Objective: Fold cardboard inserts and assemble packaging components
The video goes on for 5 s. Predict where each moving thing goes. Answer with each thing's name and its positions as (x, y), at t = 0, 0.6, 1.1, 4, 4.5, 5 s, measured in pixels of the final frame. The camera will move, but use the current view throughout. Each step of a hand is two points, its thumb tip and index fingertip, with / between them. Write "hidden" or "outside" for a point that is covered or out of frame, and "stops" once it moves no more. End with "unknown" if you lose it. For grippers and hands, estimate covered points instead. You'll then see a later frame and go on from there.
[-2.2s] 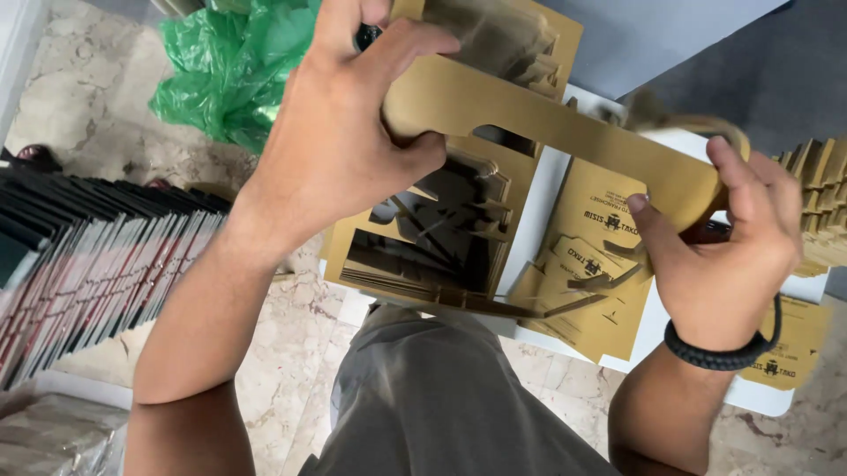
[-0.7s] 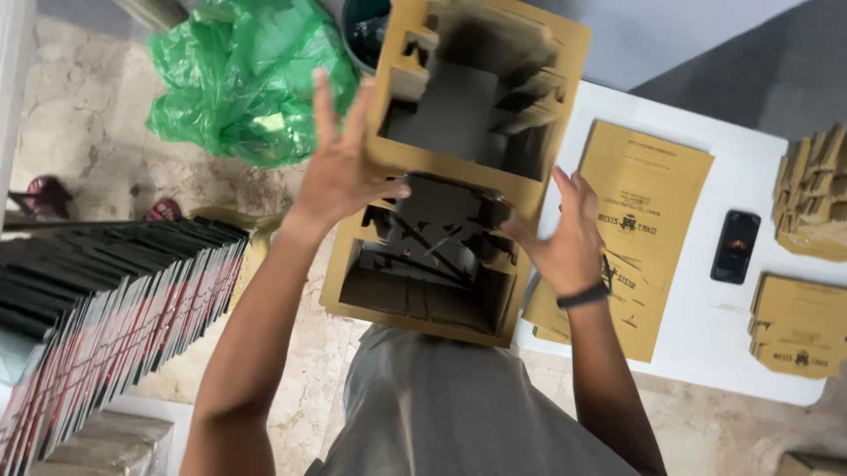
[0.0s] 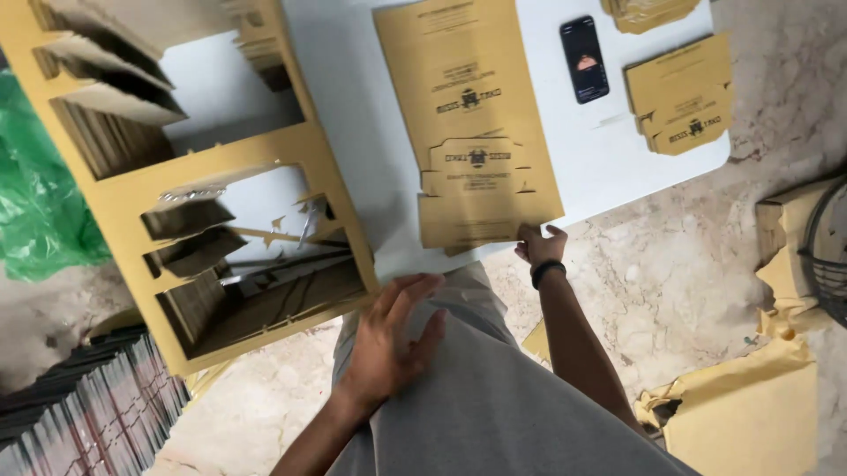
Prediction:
die-cut printed box blank: (479, 192) (538, 172) (617, 148) hidden hidden hidden
bundle of long printed cardboard sheets: (466, 119) (466, 119) (466, 119) (484, 119) (484, 108) (493, 113)
left hand: (440, 313)/(437, 282) (524, 192)/(496, 203) (631, 178)/(655, 166) (457, 210)/(453, 215) (466, 210)/(451, 205) (492, 202)/(467, 204)
right hand: (523, 230)/(545, 228) (616, 187)/(618, 184) (649, 167)/(662, 121) unknown

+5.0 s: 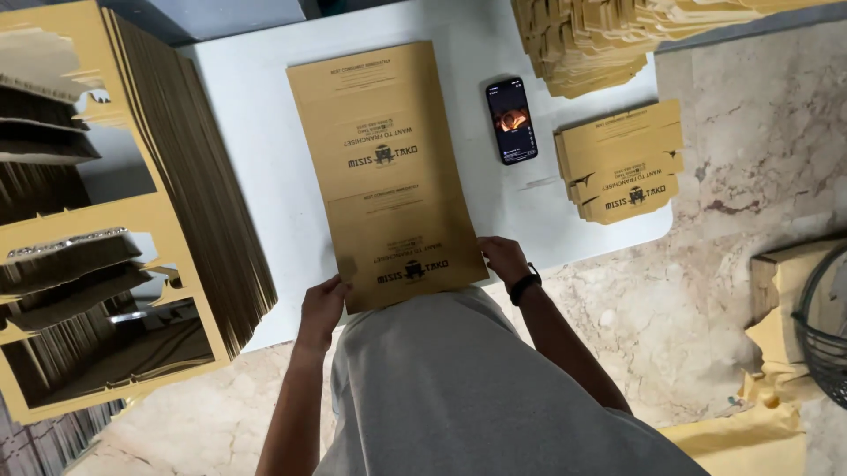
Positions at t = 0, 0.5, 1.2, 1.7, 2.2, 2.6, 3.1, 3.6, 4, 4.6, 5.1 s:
bundle of long printed cardboard sheets: (388, 180) (389, 180) (382, 166) (376, 146) (377, 146) (385, 175) (383, 185) (382, 187) (383, 185) (374, 170) (376, 163)
left hand: (357, 279)/(346, 272) (335, 280)/(323, 259) (330, 215)/(312, 191) (326, 197)/(324, 214) (324, 203)/(321, 211) (311, 254)/(313, 243) (360, 275)/(349, 265) (368, 321)/(340, 279) (351, 264)/(348, 269) (348, 261)/(346, 269) (347, 246)/(343, 259)
right hand: (471, 241)/(475, 239) (488, 241)/(483, 225) (461, 171)/(461, 156) (446, 164)/(449, 180) (455, 157)/(464, 172) (487, 214)/(469, 208) (463, 255)/(470, 229) (465, 286)/(459, 254) (410, 264)/(410, 257) (335, 239)/(352, 249) (345, 261)/(369, 273)

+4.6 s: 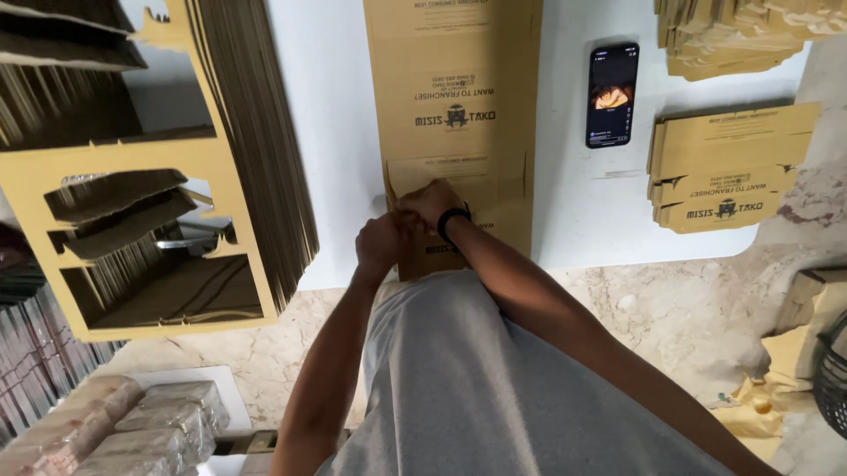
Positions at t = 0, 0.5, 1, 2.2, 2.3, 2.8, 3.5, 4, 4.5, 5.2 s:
left hand: (404, 226)/(399, 231) (408, 212)/(399, 222) (406, 213)/(395, 220) (414, 229)/(397, 233) (414, 229)/(397, 234) (408, 230)/(397, 229) (413, 229)/(394, 225) (420, 244)/(394, 234) (498, 219)/(468, 174) (518, 229)/(476, 171)
right hand: (398, 203)/(413, 217) (402, 225)/(424, 242) (403, 221)/(425, 235) (418, 244)/(432, 243) (420, 242)/(430, 241) (425, 230)/(430, 237) (424, 238)/(427, 247) (505, 217)/(517, 216) (506, 250)/(510, 253) (524, 237)/(522, 232)

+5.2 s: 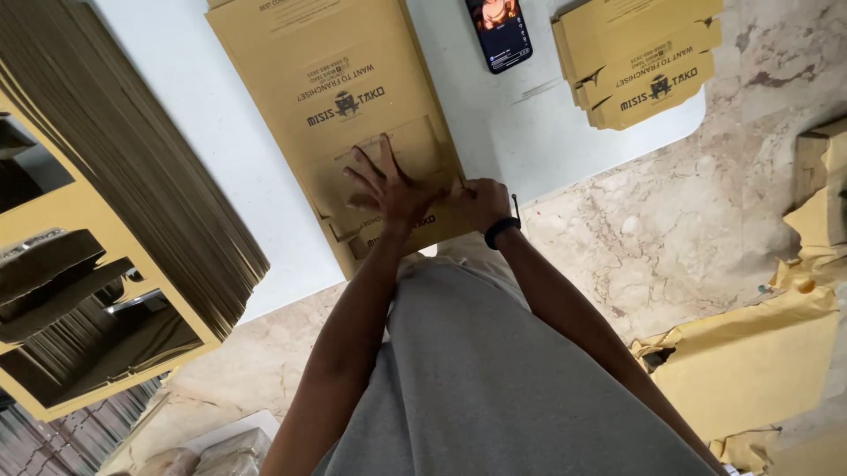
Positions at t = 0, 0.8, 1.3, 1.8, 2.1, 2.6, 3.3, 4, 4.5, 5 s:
left hand: (447, 183)/(382, 138) (425, 174)/(377, 134) (402, 186)/(403, 145) (429, 200)/(400, 144) (431, 201)/(403, 140) (423, 200)/(402, 147) (436, 195)/(386, 120) (434, 178)/(385, 124) (435, 181)/(388, 127) (434, 184)/(389, 131)
right hand: (466, 190)/(464, 187) (456, 190)/(457, 186) (464, 203)/(465, 203) (440, 220)/(452, 215) (422, 177)/(435, 196) (438, 195)/(439, 211) (437, 178)/(465, 191) (438, 173)/(459, 191) stops

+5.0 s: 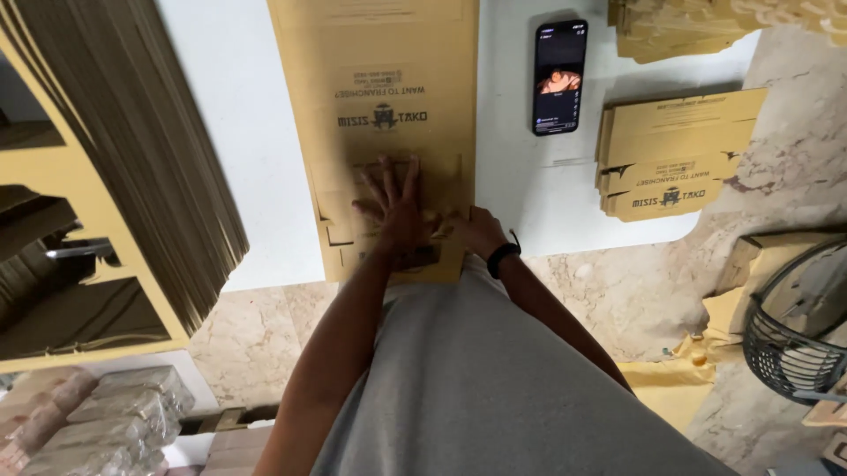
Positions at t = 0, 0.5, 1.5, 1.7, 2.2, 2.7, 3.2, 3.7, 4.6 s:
left hand: (439, 221)/(412, 157) (441, 197)/(386, 150) (429, 203)/(390, 154) (348, 218)/(330, 202) (330, 219)/(321, 221) (335, 229)/(317, 229) (343, 235)/(332, 237) (348, 230)/(341, 238) (354, 226)/(349, 232)
right hand: (447, 216)/(458, 234) (447, 207)/(451, 218) (458, 204)/(456, 215) (457, 206)/(454, 216) (377, 223)/(386, 235) (345, 228)/(350, 239) (355, 241)/(368, 250) (366, 235)/(369, 241) (363, 244)/(366, 238)

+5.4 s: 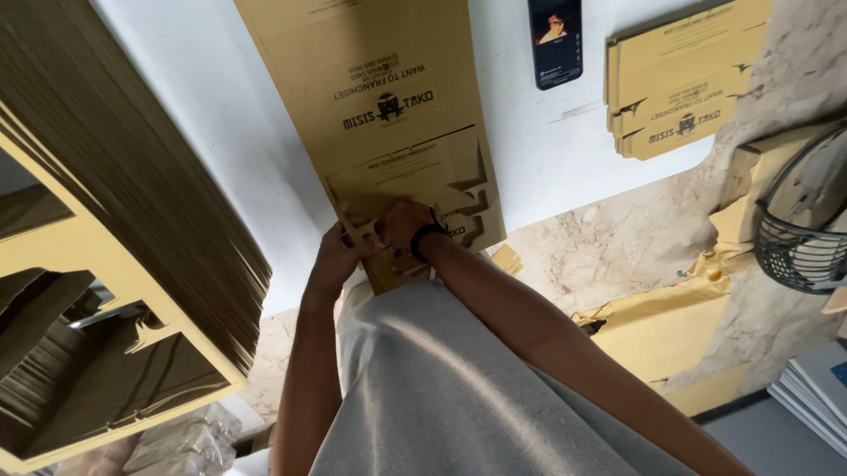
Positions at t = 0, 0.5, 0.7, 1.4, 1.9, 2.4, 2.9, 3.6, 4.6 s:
bundle of long printed cardboard sheets: (393, 130) (394, 126) (392, 124) (401, 116) (403, 117) (407, 107) (407, 113) (408, 110) (417, 135)
die-cut printed box blank: hidden hidden hidden hidden (428, 251) (432, 246) (415, 375) (563, 384) (763, 97)
left hand: (380, 236)/(371, 222) (366, 232)/(363, 241) (357, 221)/(358, 233) (357, 237)/(352, 227) (398, 265)/(377, 265) (409, 246)/(400, 242) (395, 368)/(382, 358) (432, 390)/(412, 359) (490, 258)/(478, 240)
right hand: (387, 234)/(391, 238) (390, 241)/(396, 249) (382, 247)/(391, 244) (444, 297)/(438, 277) (454, 215)/(457, 211) (454, 187)/(454, 192) (453, 216)/(459, 212) (571, 232)/(526, 243) (774, 138)/(785, 122)

